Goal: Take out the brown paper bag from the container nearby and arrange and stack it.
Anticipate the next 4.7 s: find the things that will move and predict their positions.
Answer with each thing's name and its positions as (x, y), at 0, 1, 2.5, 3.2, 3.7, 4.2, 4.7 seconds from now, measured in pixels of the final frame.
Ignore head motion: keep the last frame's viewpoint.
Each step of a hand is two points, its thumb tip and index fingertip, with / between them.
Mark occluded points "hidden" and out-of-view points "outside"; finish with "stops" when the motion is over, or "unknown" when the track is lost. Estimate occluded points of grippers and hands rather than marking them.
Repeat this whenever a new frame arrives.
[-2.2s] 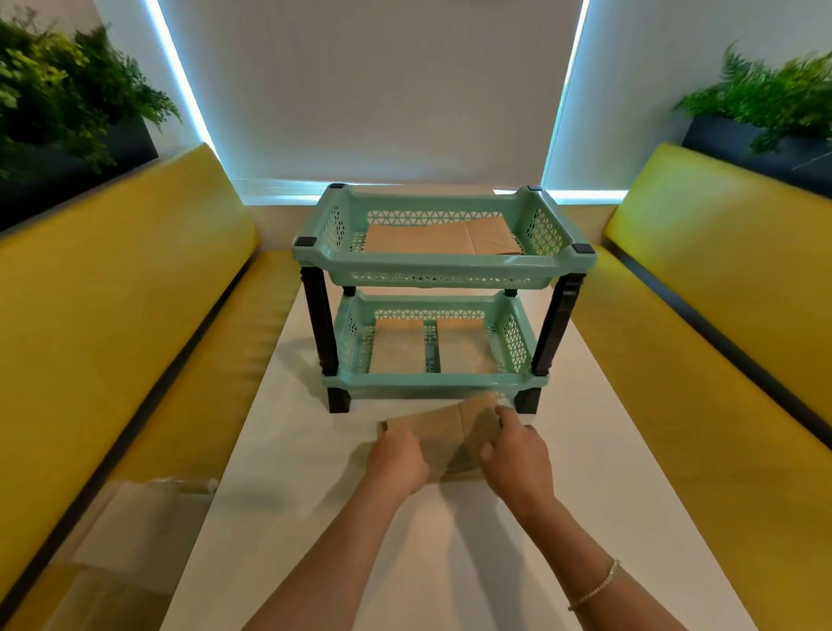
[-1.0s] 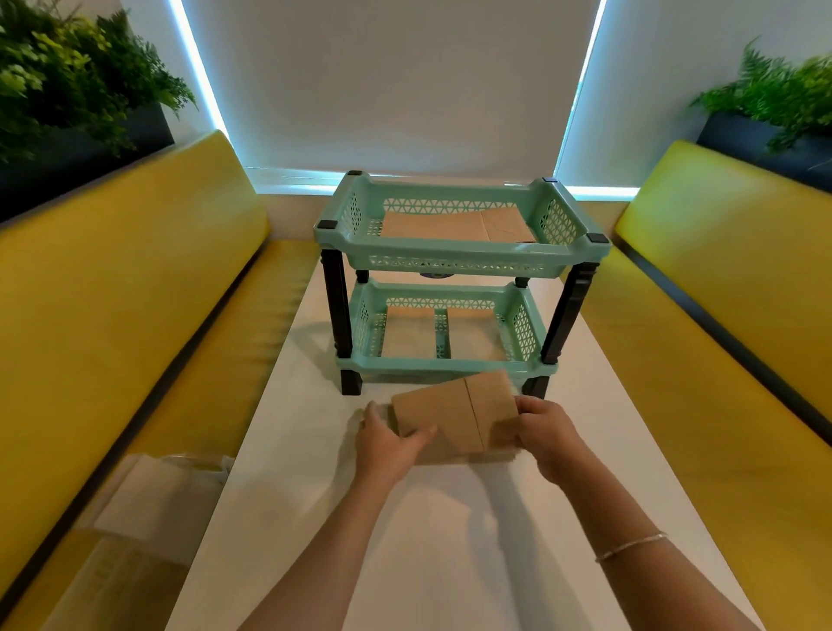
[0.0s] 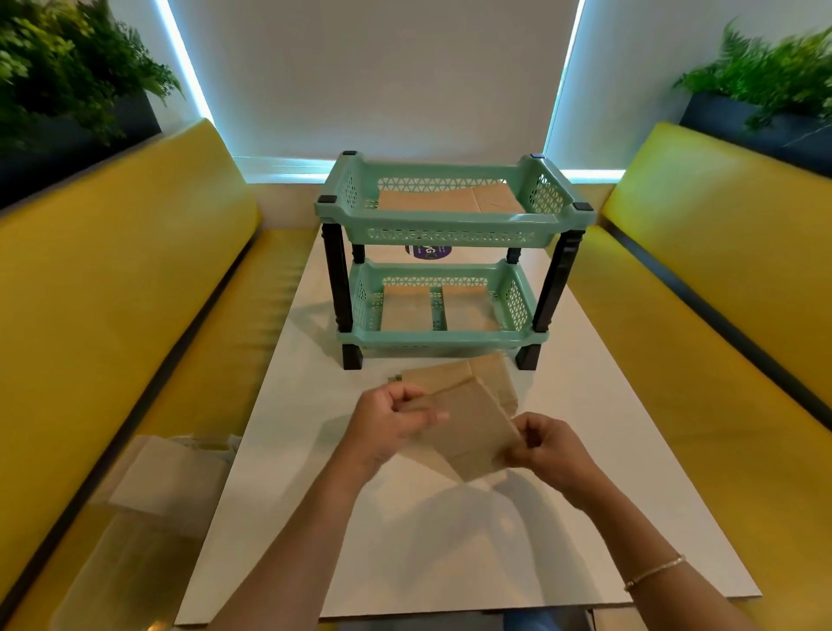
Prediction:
brown paper bag: (462, 428) (472, 447) (411, 301) (407, 308) stops
left hand: (447, 418)/(436, 402) (442, 444)/(431, 415) (385, 301)/(384, 305) (391, 314)/(383, 315) (430, 369)/(432, 359) (429, 400)/(425, 397) (437, 403)/(391, 364)
right hand: (500, 460)/(499, 443) (503, 460)/(502, 438) (419, 308)/(436, 281) (415, 313)/(426, 298) (490, 359)/(494, 336) (493, 384)/(496, 383) (490, 392)/(478, 379)

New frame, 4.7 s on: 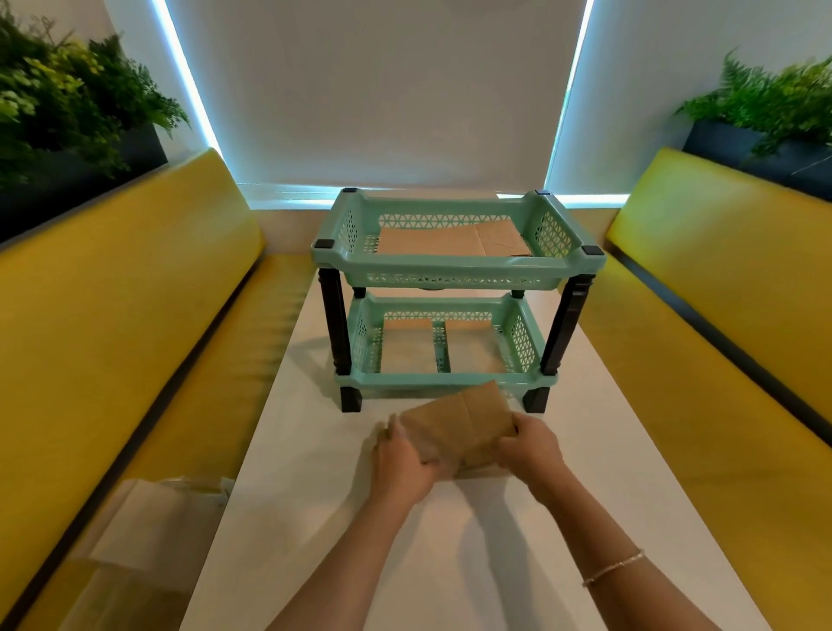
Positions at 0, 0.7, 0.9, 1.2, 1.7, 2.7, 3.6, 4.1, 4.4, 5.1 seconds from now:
brown paper bag: (458, 424) (486, 502) (480, 502) (485, 499) (499, 477) (477, 441) (476, 339) (473, 343) stops
left hand: (440, 454)/(391, 408) (462, 513)/(452, 488) (447, 516)/(440, 489) (483, 484)/(472, 475) (447, 497)/(453, 485) (437, 454)/(440, 435) (470, 352)/(466, 346) (466, 355)/(465, 355) (459, 366)/(455, 366) (435, 456)/(423, 452)
right hand: (497, 445)/(484, 430) (513, 511)/(510, 492) (525, 512)/(526, 501) (501, 533)/(495, 506) (528, 485)/(540, 468) (503, 445)/(505, 427) (487, 355)/(492, 343) (491, 356)/(494, 351) (498, 360)/(500, 338) (506, 439)/(507, 438)

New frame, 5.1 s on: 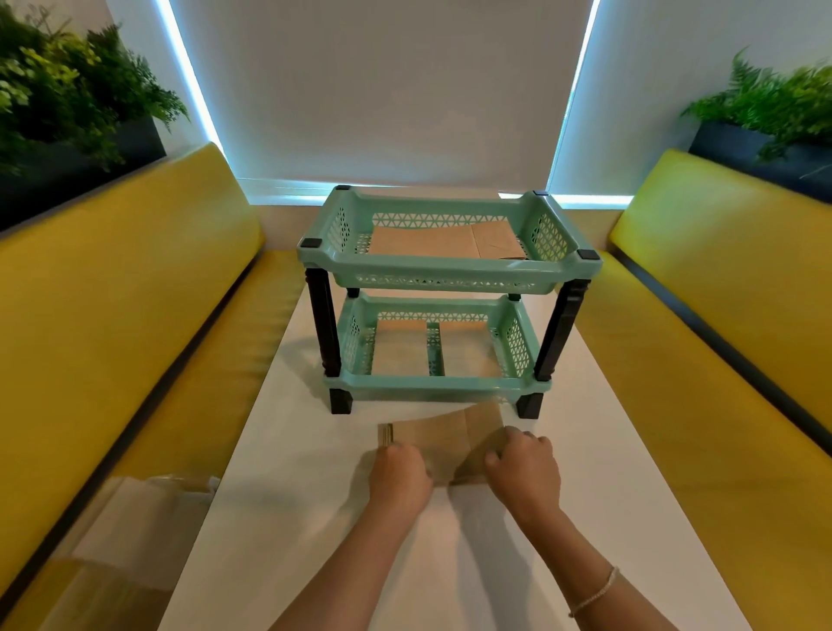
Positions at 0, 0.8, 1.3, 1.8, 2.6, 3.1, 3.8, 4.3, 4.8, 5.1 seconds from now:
brown paper bag: (450, 442) (444, 438) (446, 454) (461, 508) (480, 506) (480, 522) (475, 504) (423, 364) (410, 337) (405, 342)
left hand: (423, 462)/(412, 456) (427, 461)/(413, 458) (435, 463)/(381, 418) (439, 518)/(424, 488) (465, 532)/(454, 503) (451, 511)/(445, 492) (442, 495)/(448, 469) (401, 373)/(398, 370) (386, 340)/(385, 340) (391, 351)/(382, 350)
right hand: (496, 446)/(498, 445) (478, 438)/(483, 402) (494, 478)/(485, 457) (493, 524)/(488, 502) (480, 531)/(479, 506) (519, 537)/(512, 517) (508, 490)/(524, 487) (439, 398)/(458, 356) (424, 346)/(438, 322) (417, 361)/(427, 336)

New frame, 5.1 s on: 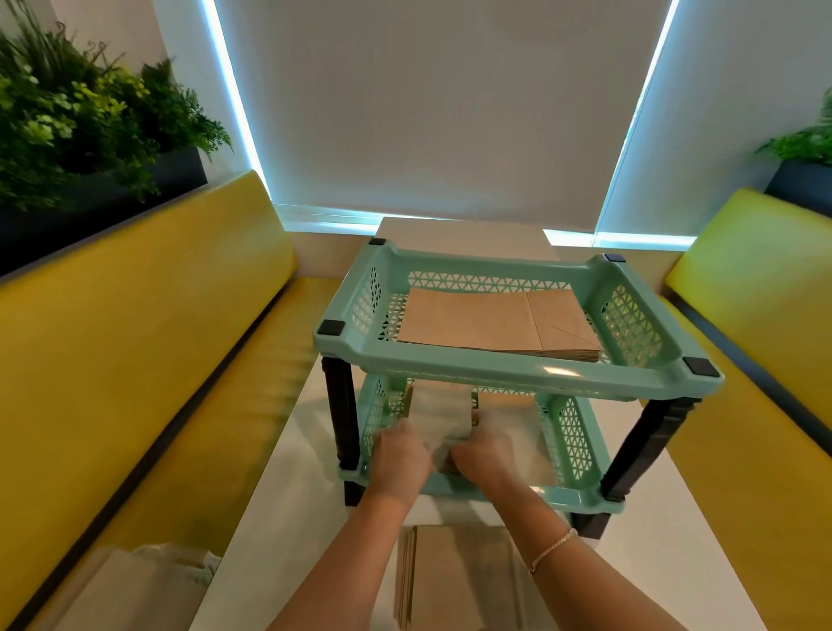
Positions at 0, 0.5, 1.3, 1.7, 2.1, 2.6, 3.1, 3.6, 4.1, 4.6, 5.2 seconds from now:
brown paper bag: (471, 576) (471, 576) (471, 576) (484, 579) (483, 585) outside outside outside outside outside (511, 456)
left hand: (420, 436)/(409, 431) (415, 444)/(400, 439) (451, 559)/(450, 546) (446, 607)/(443, 589) (466, 602)/(399, 519) outside outside outside outside outside (481, 473)/(478, 454)
right hand: (450, 453)/(463, 417) (444, 448)/(458, 418) (551, 559)/(562, 542) (541, 595)/(540, 570) outside/(545, 600) outside outside outside outside outside (523, 498)/(533, 465)

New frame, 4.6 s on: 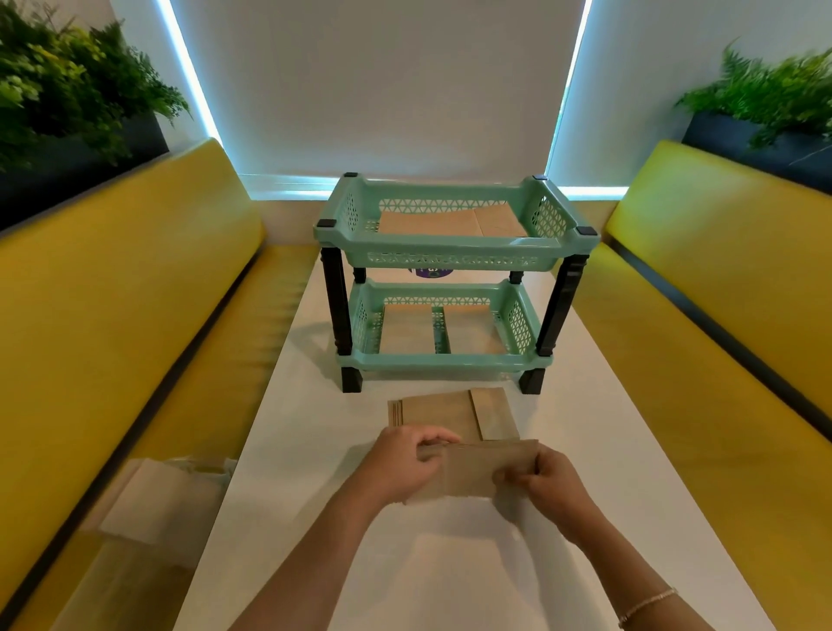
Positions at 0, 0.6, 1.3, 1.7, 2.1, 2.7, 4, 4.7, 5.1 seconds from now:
brown paper bag: (472, 468) (469, 329) stops
brown paper bag: (455, 414) (455, 414) (455, 414) (455, 414) (455, 414) (457, 417) (451, 410) (473, 466) (458, 453)
left hand: (440, 450)/(463, 433) (447, 343)/(444, 334) (469, 335)/(444, 323) (466, 339)/(444, 330) (457, 340)/(453, 335) (433, 436)/(421, 432) (448, 437)/(408, 398) (456, 476)/(436, 440) (450, 439)/(438, 421)
right hand: (497, 475)/(497, 454) (478, 355)/(485, 335) (482, 331)/(491, 316) (481, 340)/(492, 325) (490, 340)/(498, 319) (499, 425)/(506, 397) (488, 415)/(479, 404) (504, 470)/(505, 444) (507, 470)/(501, 466)

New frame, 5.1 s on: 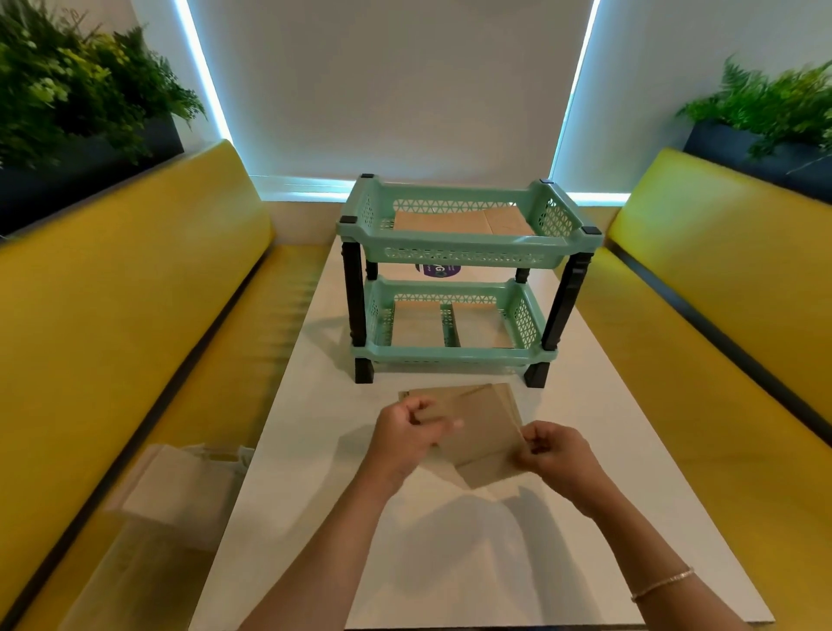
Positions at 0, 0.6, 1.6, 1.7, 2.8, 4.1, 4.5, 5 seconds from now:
brown paper bag: (469, 436) (496, 433) (479, 401) (465, 364) (419, 322) stops
left hand: (462, 423)/(451, 407) (456, 460)/(461, 434) (442, 398)/(442, 386) (442, 378)/(436, 368) (402, 324)/(387, 331) (438, 419)/(425, 412) stops
right hand: (515, 455)/(509, 451) (511, 443)/(515, 418) (505, 395)/(508, 385) (494, 371)/(484, 364) (417, 331)/(438, 309) (502, 414)/(501, 410) (499, 422)/(506, 406) (501, 406)/(498, 384)

